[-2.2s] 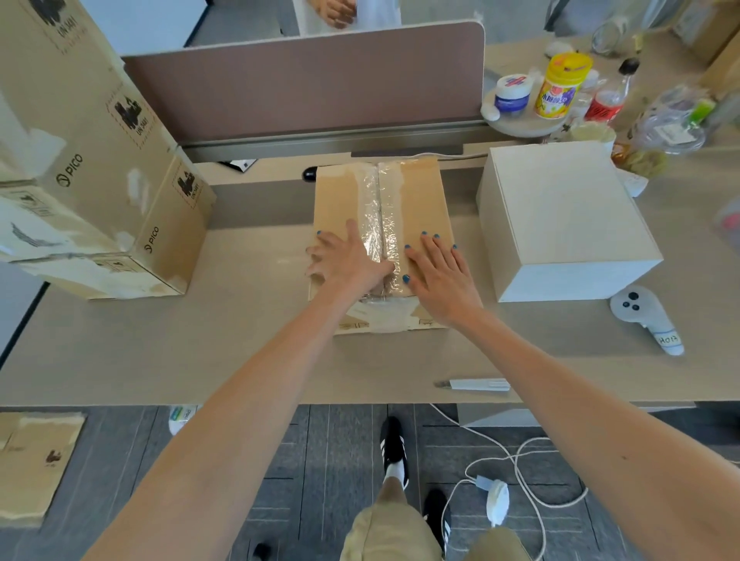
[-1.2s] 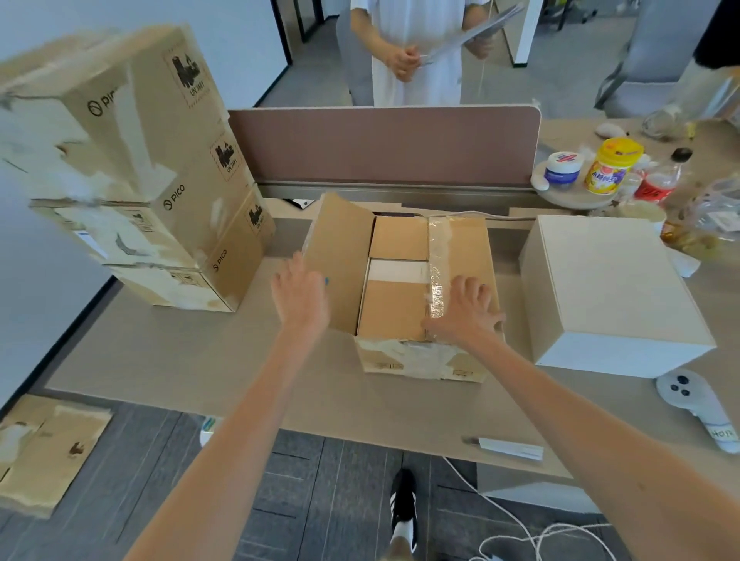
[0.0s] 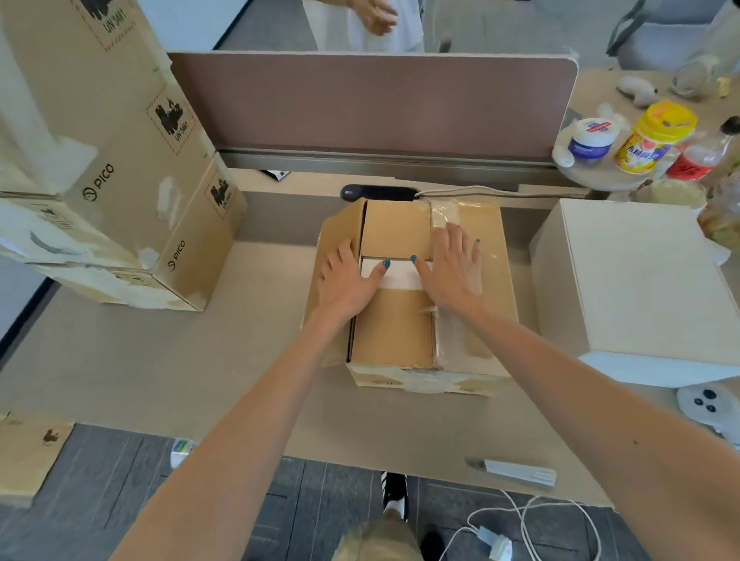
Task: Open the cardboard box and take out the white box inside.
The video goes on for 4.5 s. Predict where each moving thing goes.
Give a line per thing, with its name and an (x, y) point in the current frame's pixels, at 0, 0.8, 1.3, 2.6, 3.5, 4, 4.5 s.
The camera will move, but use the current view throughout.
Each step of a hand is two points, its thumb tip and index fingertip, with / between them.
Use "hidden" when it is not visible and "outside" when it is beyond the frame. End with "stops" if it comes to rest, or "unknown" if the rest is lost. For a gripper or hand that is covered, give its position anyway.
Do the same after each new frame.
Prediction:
brown cardboard box: (416, 296) (410, 290) (430, 296) (393, 296) (395, 285) (392, 299) (393, 293)
left hand: (384, 262)/(344, 239) (404, 222)/(387, 198) (412, 227)/(402, 206) (369, 257)/(370, 239) (385, 197)/(386, 161) (384, 212)/(377, 205) (376, 222)/(378, 207)
right hand: (419, 254)/(439, 230) (443, 199)/(450, 184) (503, 205)/(499, 172) (446, 267)/(461, 236) (438, 185)/(439, 150) (427, 210)/(434, 215) (428, 224)/(434, 199)

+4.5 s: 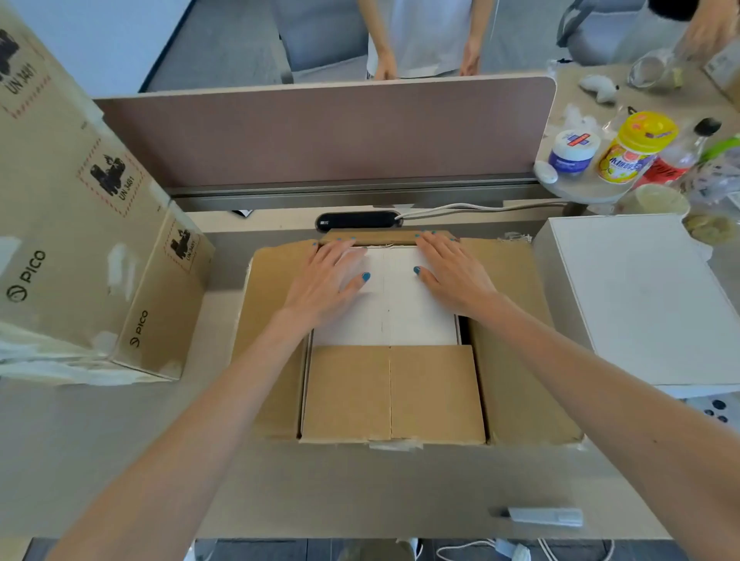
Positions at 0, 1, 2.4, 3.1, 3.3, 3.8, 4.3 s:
brown cardboard box: (391, 345) (407, 416) (399, 366) (397, 383) (396, 382) (405, 371) (413, 366)
left hand: (363, 272)/(361, 249) (345, 391)/(353, 391) (372, 444)/(334, 382) (365, 399)/(336, 367) (362, 383)/(326, 357) (347, 375)/(333, 370) (391, 370)/(340, 340)
right hand: (419, 265)/(421, 235) (431, 384)/(438, 393) (457, 433)/(474, 362) (452, 401)/(472, 350) (443, 388)/(463, 349) (466, 371)/(475, 345) (431, 365)/(478, 334)

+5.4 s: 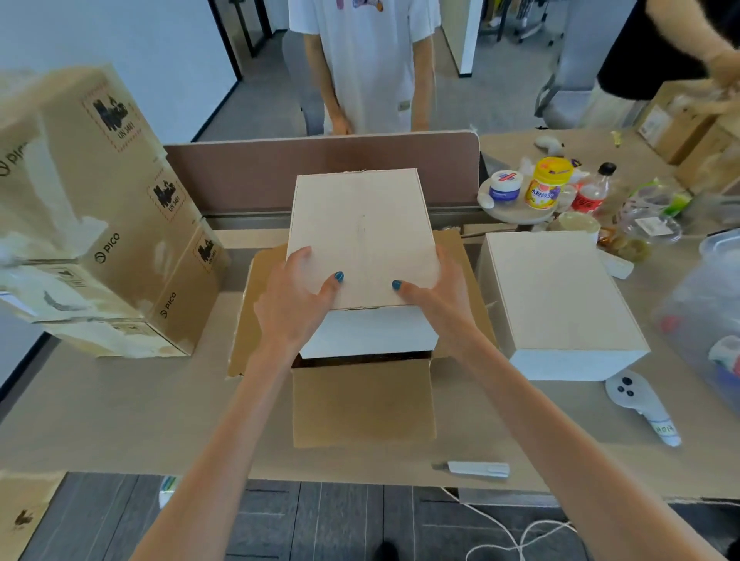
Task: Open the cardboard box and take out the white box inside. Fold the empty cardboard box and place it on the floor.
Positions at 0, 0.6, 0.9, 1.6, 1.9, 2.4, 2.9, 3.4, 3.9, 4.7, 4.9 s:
brown cardboard box: (364, 353) (364, 353) (364, 353) (364, 353) (364, 353) (364, 353) (364, 353) (368, 321) (348, 321) (337, 280) (330, 291)
white box: (363, 257) (521, 217) (584, 250) (585, 265) (583, 254) (581, 253) (571, 255) (583, 247) stops
left hand: (335, 269)/(307, 245) (514, 218)/(479, 186) (607, 251)/(555, 227) (596, 295)/(559, 256) (594, 283)/(560, 247) (598, 287)/(554, 247) (546, 277)/(525, 251) (466, 335)/(431, 316) (398, 350)/(392, 316) (261, 331)/(256, 304) (257, 340)/(258, 320)
right hand: (390, 282)/(417, 251) (598, 248)/(614, 216) (665, 280)/(677, 256) (673, 289)/(695, 255) (670, 277)/(701, 245) (671, 278)/(701, 244) (667, 281)/(682, 246) (577, 353)/(555, 334) (526, 378)/(507, 362) (396, 344)/(392, 351) (393, 339)/(400, 338)

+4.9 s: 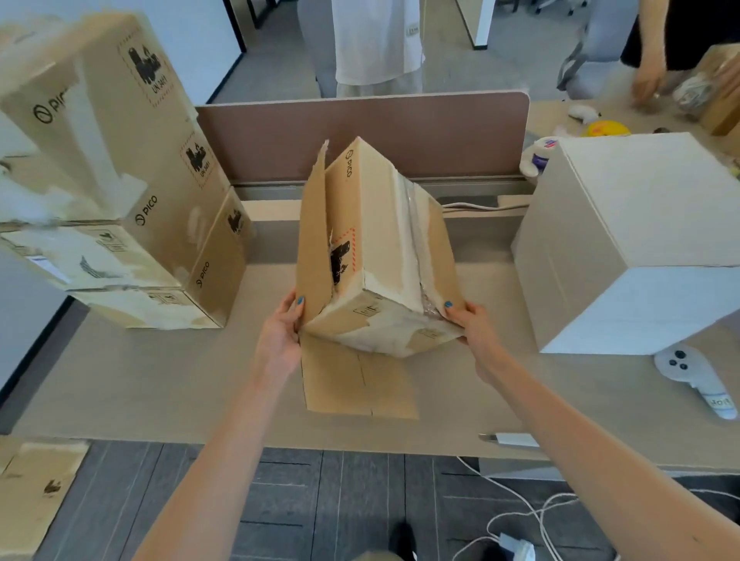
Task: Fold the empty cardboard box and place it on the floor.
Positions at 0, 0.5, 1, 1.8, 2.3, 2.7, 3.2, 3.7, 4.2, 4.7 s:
brown cardboard box: (376, 260) (359, 294) (383, 300) (395, 303) (399, 305) (400, 305) (397, 298) (396, 299) (395, 297) (390, 292)
white utility knife: (513, 438) (513, 438) (513, 438) (513, 438) (498, 435) (458, 410) (426, 361) (410, 357) (409, 346) (430, 328)
left hand: (305, 308)/(306, 288) (292, 346)/(298, 330) (345, 332)/(326, 319) (382, 374)/(388, 338) (390, 382)/(390, 341) (383, 376)/(390, 339) (366, 342)/(366, 309) (365, 341)/(360, 325) (363, 338)/(360, 320) (362, 341)/(363, 317)
right hand: (444, 309)/(448, 309) (410, 296)/(429, 274) (433, 327)/(471, 296) (482, 396)/(464, 358) (518, 445)/(505, 433) (473, 420)/(470, 416) (426, 369)/(425, 362) (413, 365)/(414, 361) (425, 363)/(420, 356) (455, 349)/(449, 345)

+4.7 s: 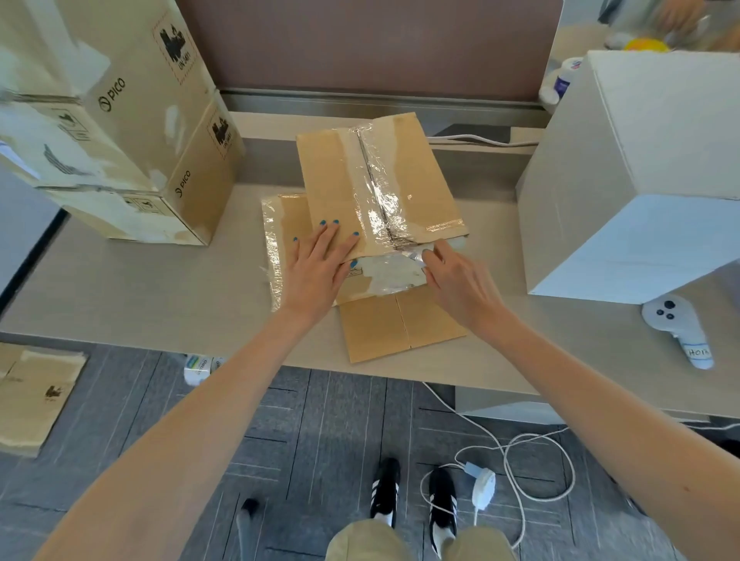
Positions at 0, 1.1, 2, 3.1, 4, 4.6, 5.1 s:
brown cardboard box: (379, 214) (377, 213) (367, 216) (340, 228) (343, 230) (340, 228) (340, 224)
white utility knife: (419, 257) (397, 192) (365, 103) (364, 118) (375, 122) (381, 120) (383, 107)
left hand: (346, 261)/(350, 239) (348, 209)/(346, 193) (351, 142)/(340, 132) (349, 152)/(337, 137) (348, 156)/(339, 142) (347, 156)/(338, 139) (339, 141)/(338, 135)
right hand: (440, 276)/(435, 271) (400, 201)/(401, 193) (374, 116)/(373, 114) (380, 122)/(377, 131) (391, 130)/(380, 132) (400, 125)/(392, 131) (403, 117)/(394, 118)

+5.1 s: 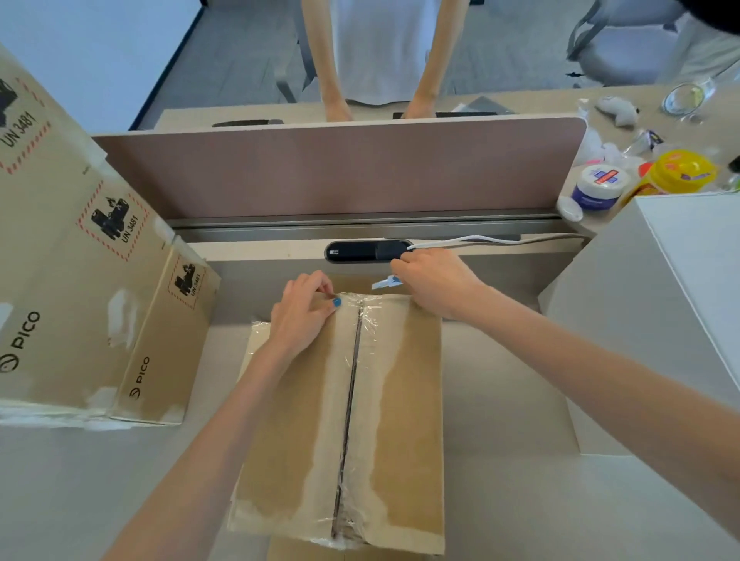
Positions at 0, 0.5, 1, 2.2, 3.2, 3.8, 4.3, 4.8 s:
brown cardboard box: (347, 416) (387, 381) (389, 383) (386, 383) (380, 401) (386, 411) (386, 408) (392, 450)
white utility knife: (388, 282) (377, 271) hidden hidden hidden hidden (411, 500) outside
left hand: (333, 300)/(332, 296) (333, 272)/(337, 269) (335, 269)/(336, 269) (335, 296)/(334, 270) (360, 433)/(348, 380) (362, 439)/(349, 379) (357, 426)/(347, 378) (380, 539)/(388, 490)
right hand: (410, 273)/(399, 271) (392, 280)/(391, 293) (380, 278)/(378, 285) (397, 335)/(386, 330) (393, 378)/(392, 368) (409, 477)/(404, 457) (439, 522)/(431, 507) outside/(491, 559)

